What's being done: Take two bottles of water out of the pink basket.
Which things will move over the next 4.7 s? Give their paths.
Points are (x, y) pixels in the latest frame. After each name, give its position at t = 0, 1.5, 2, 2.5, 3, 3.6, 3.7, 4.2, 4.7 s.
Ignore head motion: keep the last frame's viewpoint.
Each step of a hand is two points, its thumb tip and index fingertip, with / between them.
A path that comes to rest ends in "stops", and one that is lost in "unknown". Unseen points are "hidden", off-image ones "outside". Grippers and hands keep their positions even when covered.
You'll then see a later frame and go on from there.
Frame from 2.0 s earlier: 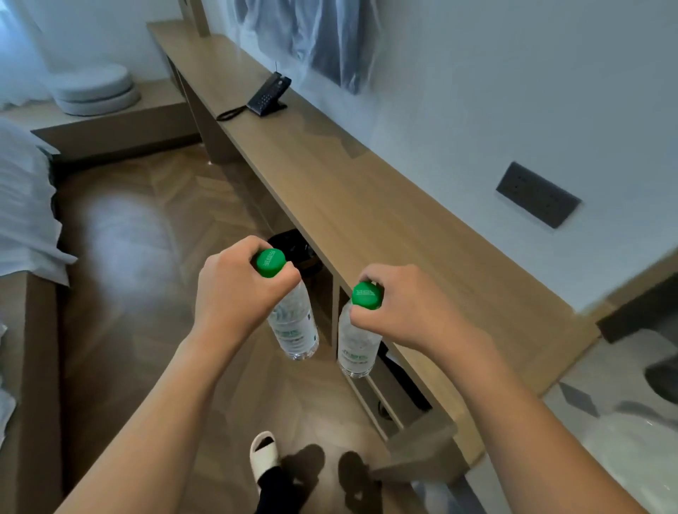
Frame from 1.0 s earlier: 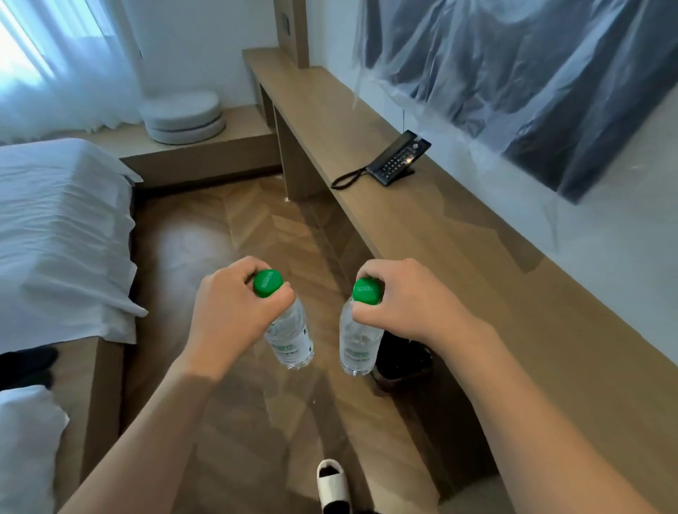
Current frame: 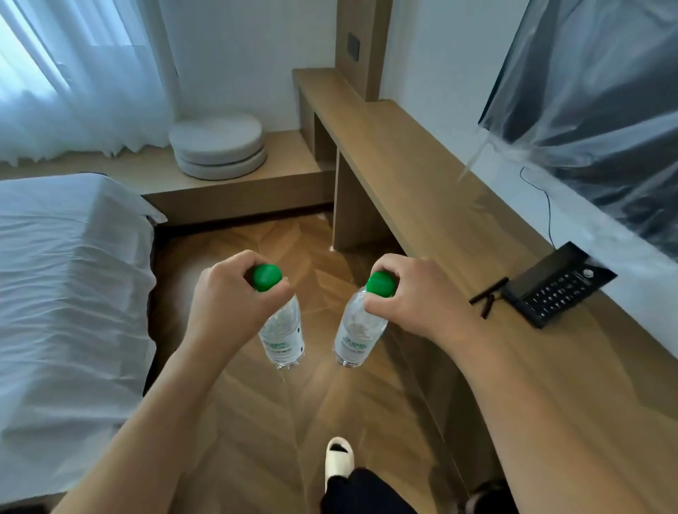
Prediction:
green-capped water bottle: (279, 323) (248, 78) (268, 50) (295, 39) (347, 39) (377, 57) (378, 59) stops
green-capped water bottle: (361, 323) (293, 123) (303, 93) (330, 91) (375, 103) (400, 110) stops
left hand: (288, 283)/(277, 282) (252, 59)/(248, 61) (271, 36)/(269, 36) (304, 37)/(302, 35) (355, 39)/(355, 39) (383, 58)/(383, 58) (384, 60)/(383, 61) stops
right hand: (366, 299)/(373, 290) (279, 73)/(284, 73) (293, 50)/(298, 50) (320, 49)/(324, 48) (368, 57)/(371, 59) (398, 68)/(401, 68) (399, 70)/(403, 70) (402, 73)/(407, 75) (401, 71)/(413, 71)

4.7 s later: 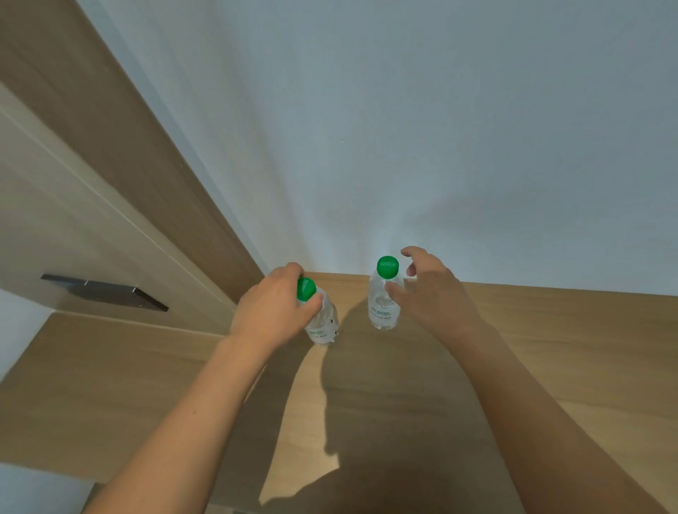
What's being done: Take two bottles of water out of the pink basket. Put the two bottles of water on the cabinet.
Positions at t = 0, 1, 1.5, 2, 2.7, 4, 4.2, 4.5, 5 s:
green-capped water bottle: (320, 316) (322, 426) hidden hidden hidden hidden hidden hidden hidden
left hand: (317, 292)/(302, 279) (530, 471)/(551, 426) unknown
right hand: (390, 282)/(401, 250) outside unknown

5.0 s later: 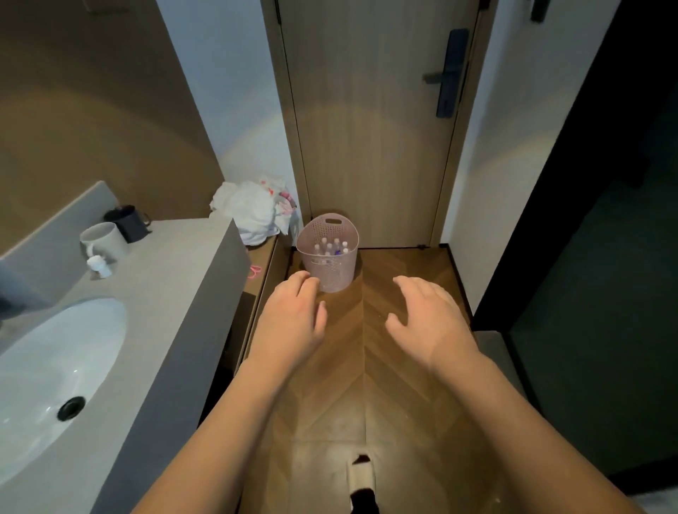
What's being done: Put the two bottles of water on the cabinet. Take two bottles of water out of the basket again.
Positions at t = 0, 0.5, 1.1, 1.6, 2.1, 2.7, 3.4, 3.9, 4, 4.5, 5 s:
left hand: (321, 303)/(314, 283) (338, 198)/(333, 188) (348, 144)/(343, 139) (324, 132)/(318, 131) (314, 141)/(305, 141) (314, 187)/(306, 191) (330, 251)/(323, 253) (333, 258)/(328, 260) (332, 259)/(328, 261) (331, 261)/(330, 263) (332, 255)/(327, 256)
right hand: (389, 309)/(394, 273) (381, 194)/(384, 177) (374, 142)/(374, 130) (344, 125)/(343, 118) (325, 132)/(317, 129) (323, 176)/(314, 176) (331, 246)/(324, 246) (328, 255)/(321, 256) (328, 255)/(321, 256) (332, 257)/(324, 258) (335, 251)/(329, 252)

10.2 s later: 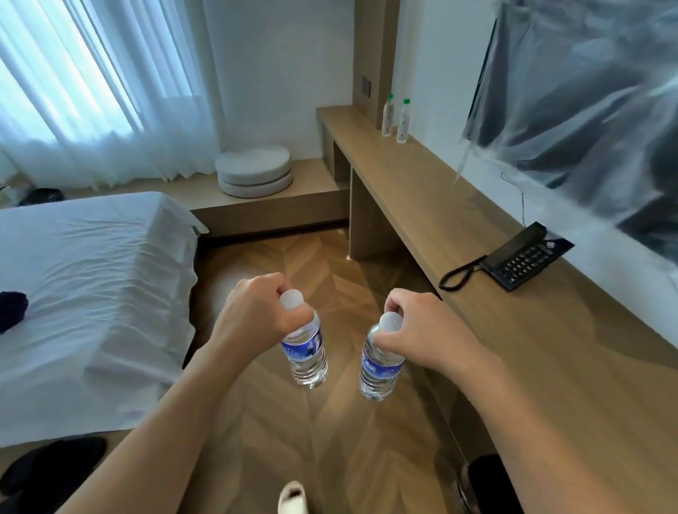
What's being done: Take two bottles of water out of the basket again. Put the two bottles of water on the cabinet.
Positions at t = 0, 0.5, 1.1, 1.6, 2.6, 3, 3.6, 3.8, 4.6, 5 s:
white-capped water bottle with blue label: (303, 343) (288, 250) (288, 199) (295, 173) (342, 139) (363, 146) (370, 154) (369, 154) (373, 145) (373, 145)
white-capped water bottle with blue label: (381, 360) (328, 239) (318, 179) (318, 154) (364, 125) (372, 126) (376, 130) (378, 132) (382, 126) (382, 126)
left hand: (307, 310)/(287, 311) (270, 181)/(262, 181) (277, 128)/(272, 130) (285, 105)/(281, 106) (335, 78)/(334, 81) (355, 88)/(353, 89) (364, 97)/(363, 100) (365, 98)/(363, 99) (383, 92)/(389, 91) (378, 107)/(388, 106)
right hand: (373, 336)/(390, 325) (309, 198)/(320, 192) (303, 139)/(312, 139) (305, 117)/(313, 117) (356, 96)/(361, 96) (368, 97)/(372, 97) (372, 103)/(376, 105) (375, 105)/(377, 105) (378, 101)/(390, 100) (362, 117)/(374, 116)

